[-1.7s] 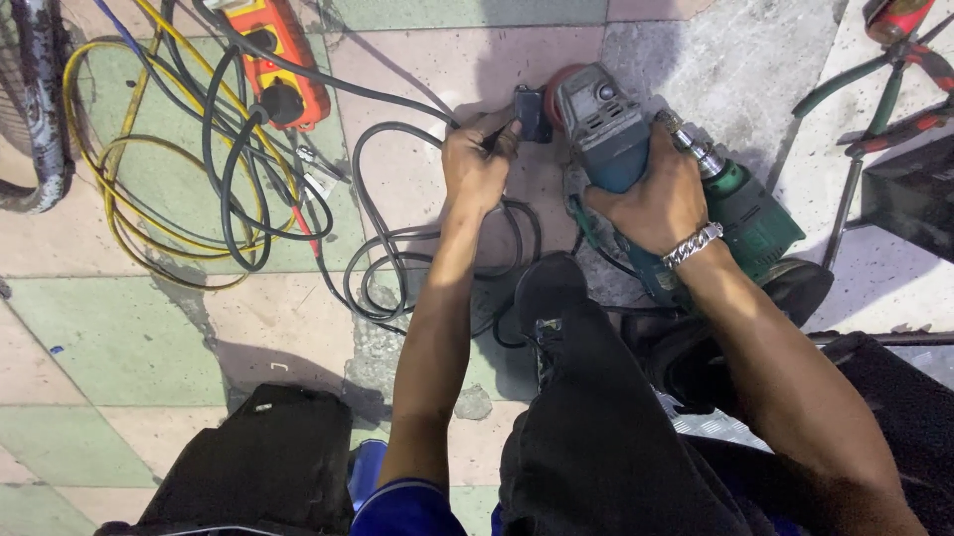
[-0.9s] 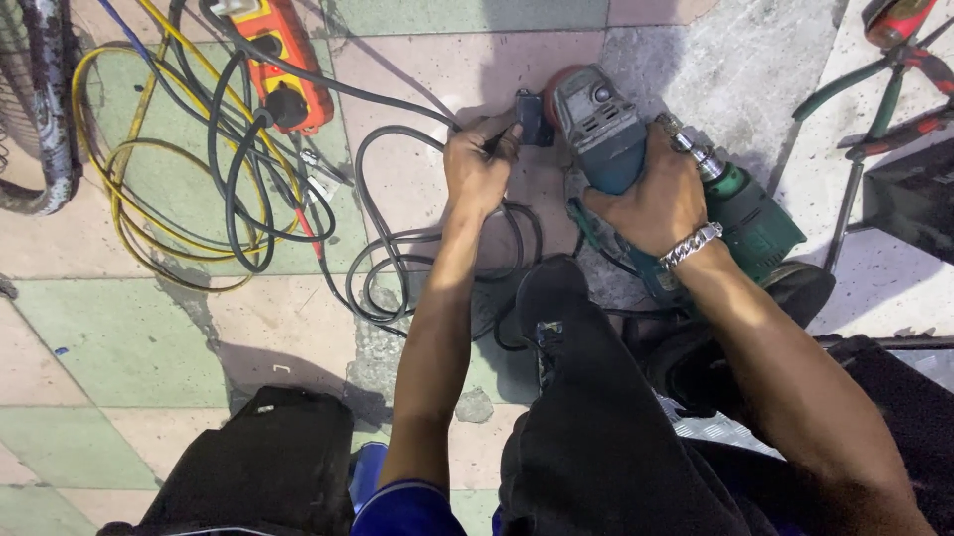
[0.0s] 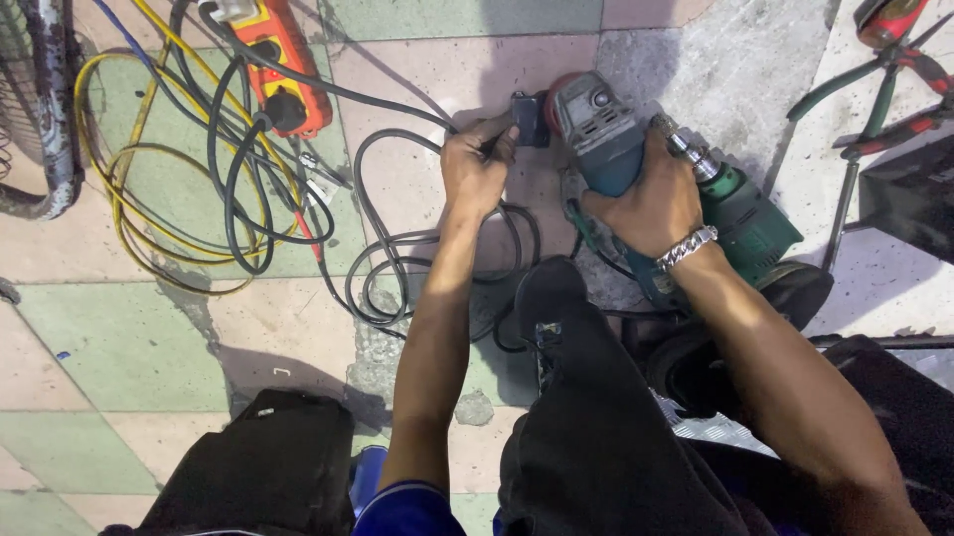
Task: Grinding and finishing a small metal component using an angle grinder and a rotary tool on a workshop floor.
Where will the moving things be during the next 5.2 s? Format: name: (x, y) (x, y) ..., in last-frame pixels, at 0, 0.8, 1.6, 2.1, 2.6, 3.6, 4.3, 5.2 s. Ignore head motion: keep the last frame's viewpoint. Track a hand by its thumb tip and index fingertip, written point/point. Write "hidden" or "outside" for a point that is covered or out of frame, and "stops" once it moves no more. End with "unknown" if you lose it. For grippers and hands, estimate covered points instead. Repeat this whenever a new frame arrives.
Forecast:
left hand: (518, 125)/(519, 121) (516, 129)/(517, 126) (519, 127)/(520, 126) (514, 131)/(515, 142) (512, 132)/(513, 137) (516, 126)/(519, 123) stops

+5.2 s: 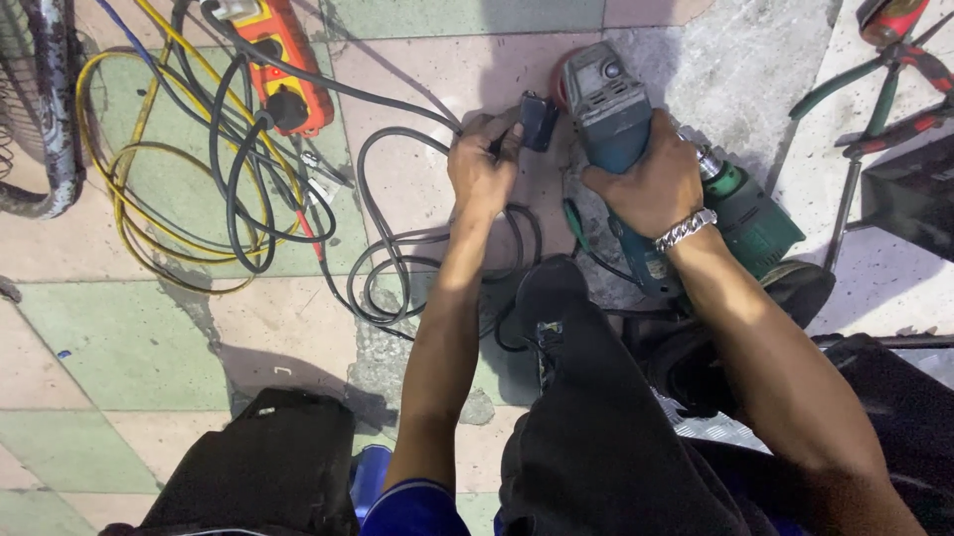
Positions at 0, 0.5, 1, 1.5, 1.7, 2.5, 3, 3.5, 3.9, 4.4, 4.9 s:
blue angle grinder: (622, 153) (619, 157) (622, 154) (617, 143) (620, 143) (635, 190) (619, 197) (627, 204) (614, 207) (613, 193) (610, 190)
left hand: (521, 123)/(520, 118) (522, 123)/(521, 119) (524, 123)/(523, 119) (519, 130)/(523, 109) (518, 130)/(522, 109) (520, 132)/(522, 125) (516, 130)/(519, 122) (505, 131)/(507, 128) (509, 156)/(503, 97) stops
right hand: (584, 173)/(636, 131) (577, 175)/(633, 138) (583, 172)/(639, 131) (584, 168)/(636, 124) (586, 168)/(641, 124) (595, 208)/(647, 158) (582, 217)/(631, 179) (584, 224)/(634, 187) (573, 225)/(618, 194) (578, 213)/(622, 177) (578, 208)/(624, 172)

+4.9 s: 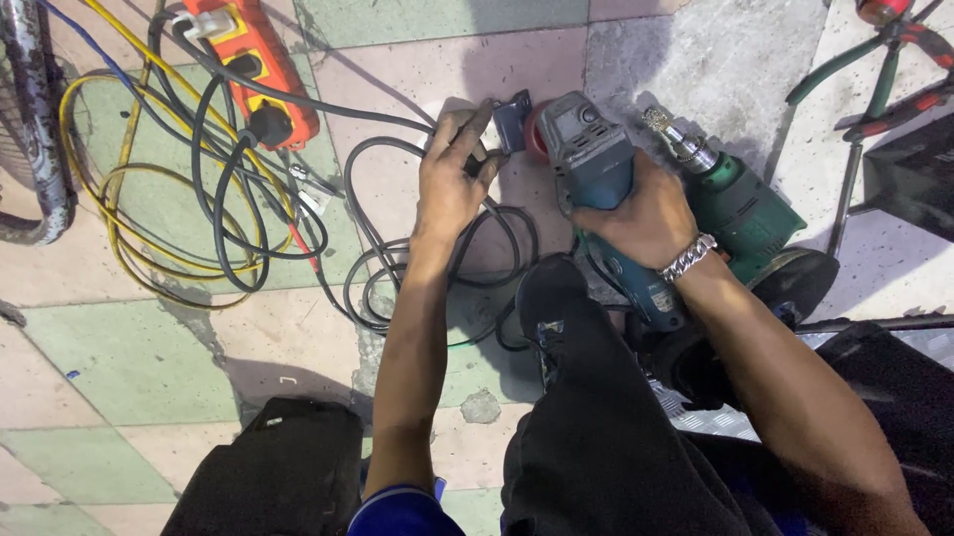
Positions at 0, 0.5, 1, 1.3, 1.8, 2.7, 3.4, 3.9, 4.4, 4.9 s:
blue angle grinder: (605, 191) (598, 192) (609, 184) (608, 183) (602, 181) (601, 178) (599, 173) (642, 192) (766, 189) (780, 205)
small dark metal component: (511, 124) (510, 124) (512, 124) (514, 124) (512, 124) (511, 125) (510, 126) (531, 136) (523, 134) (529, 105)
left hand: (502, 158)/(496, 107) (506, 153)/(494, 108) (500, 157)/(488, 104) (492, 157)/(488, 105) (501, 156)/(488, 103) (500, 156)/(489, 105) (502, 155)/(489, 105) (502, 191)/(475, 138) (522, 168)/(503, 111) (533, 132)/(524, 126)
right hand: (573, 211)/(618, 171) (560, 213)/(609, 174) (581, 210)/(624, 151) (578, 207)/(630, 138) (571, 208)/(625, 143) (571, 205)/(628, 140) (568, 201)/(616, 142) (605, 221)/(649, 172) (715, 207)/(781, 148) (728, 221)/(785, 169)

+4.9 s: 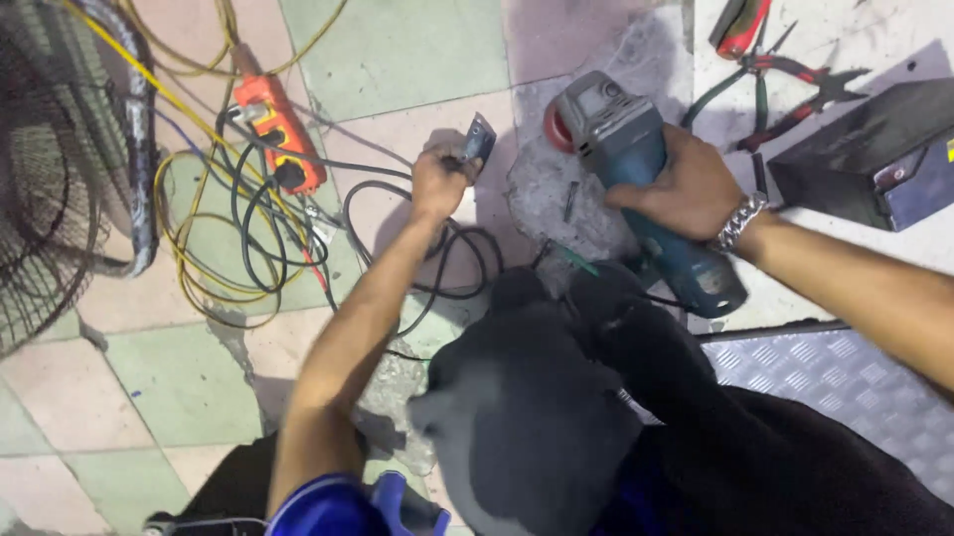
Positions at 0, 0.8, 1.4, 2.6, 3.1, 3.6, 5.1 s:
blue angle grinder: (644, 182) (616, 170) (582, 181) (569, 165) (568, 165) (582, 154) (607, 179)
small dark metal component: (477, 143) (472, 145) (484, 161) (475, 168) (478, 167) (480, 161) (495, 152)
left hand: (478, 161)/(472, 157) (478, 151)/(463, 139) (492, 174)/(476, 166) (481, 174)/(469, 164) (483, 175)/(472, 166) (483, 174)/(471, 160) (497, 165)/(490, 159)
right hand: (602, 196)/(648, 157) (585, 191)/(614, 142) (559, 208)/(580, 150) (557, 196)/(570, 144) (557, 197)/(572, 141) (568, 183)/(586, 132) (575, 198)/(607, 157)

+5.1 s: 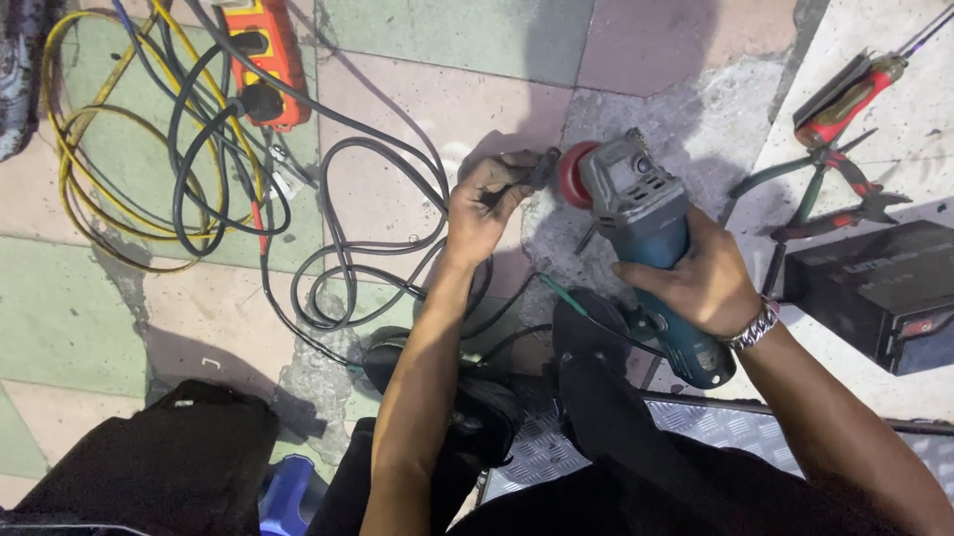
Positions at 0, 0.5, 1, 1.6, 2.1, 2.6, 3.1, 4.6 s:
blue angle grinder: (657, 250) (659, 259) (646, 269) (638, 269) (667, 171) (662, 132) (485, 77) (405, 41)
small dark metal component: (537, 170) (500, 173) (507, 173) (510, 177) (518, 107) stops
green electric drill: (655, 294) (655, 294) (655, 294) (655, 294) (655, 294) (655, 294) (655, 294) (681, 259)
left hand: (535, 186)/(530, 178) (529, 179)/(512, 152) (548, 176)/(533, 152) (547, 187)/(538, 150) (563, 220)/(583, 215) (625, 297)/(604, 232) (513, 198)/(446, 151) (572, 383)/(578, 371)
right hand: (617, 261)/(661, 222) (613, 276)/(665, 228) (603, 298)/(639, 240) (595, 296)/(632, 241) (649, 168)/(651, 150) (659, 107)/(642, 117) (621, 175)/(634, 171) (656, 316)/(678, 313)

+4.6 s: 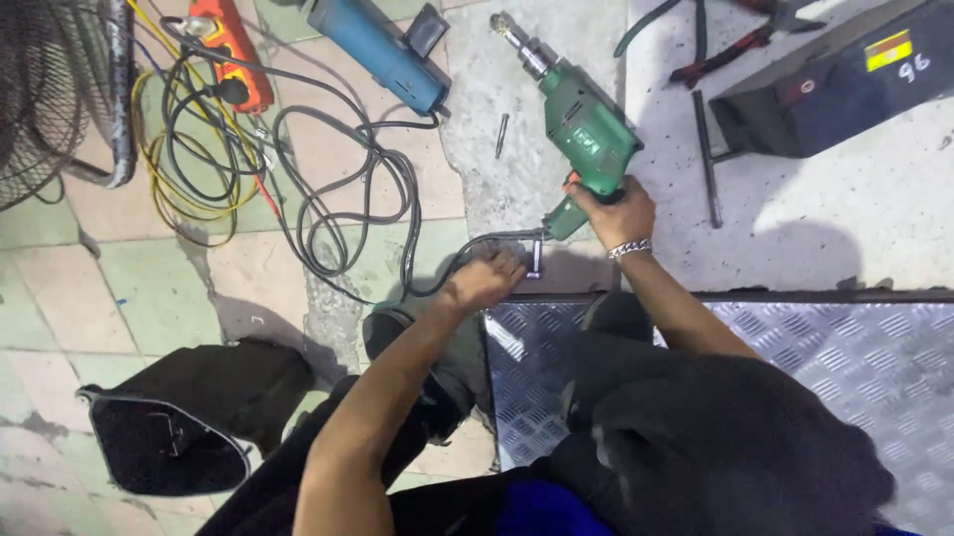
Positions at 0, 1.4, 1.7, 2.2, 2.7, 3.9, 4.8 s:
small dark metal component: (425, 30) (425, 30) (428, 30) (474, 76) (474, 78) (499, 68) (501, 78)
green electric drill: (586, 131) (644, 106) (636, 131) (593, 138) (555, 138) (557, 123) (532, 119)
T-handle socket wrench: (529, 265) (409, 145) (390, 148) stops
left hand: (514, 278)/(523, 269) (400, 157)/(400, 142) (429, 63)/(399, 14) (477, 77)/(465, 58) (470, 77)/(461, 42) (492, 85)/(482, 44) (496, 91)/(487, 54)
right hand: (567, 187)/(605, 188) (617, 187)/(637, 154) (615, 205)/(632, 177) (591, 219)/(610, 173) (579, 209)/(597, 164) (580, 203)/(605, 123) (563, 204)/(576, 117)

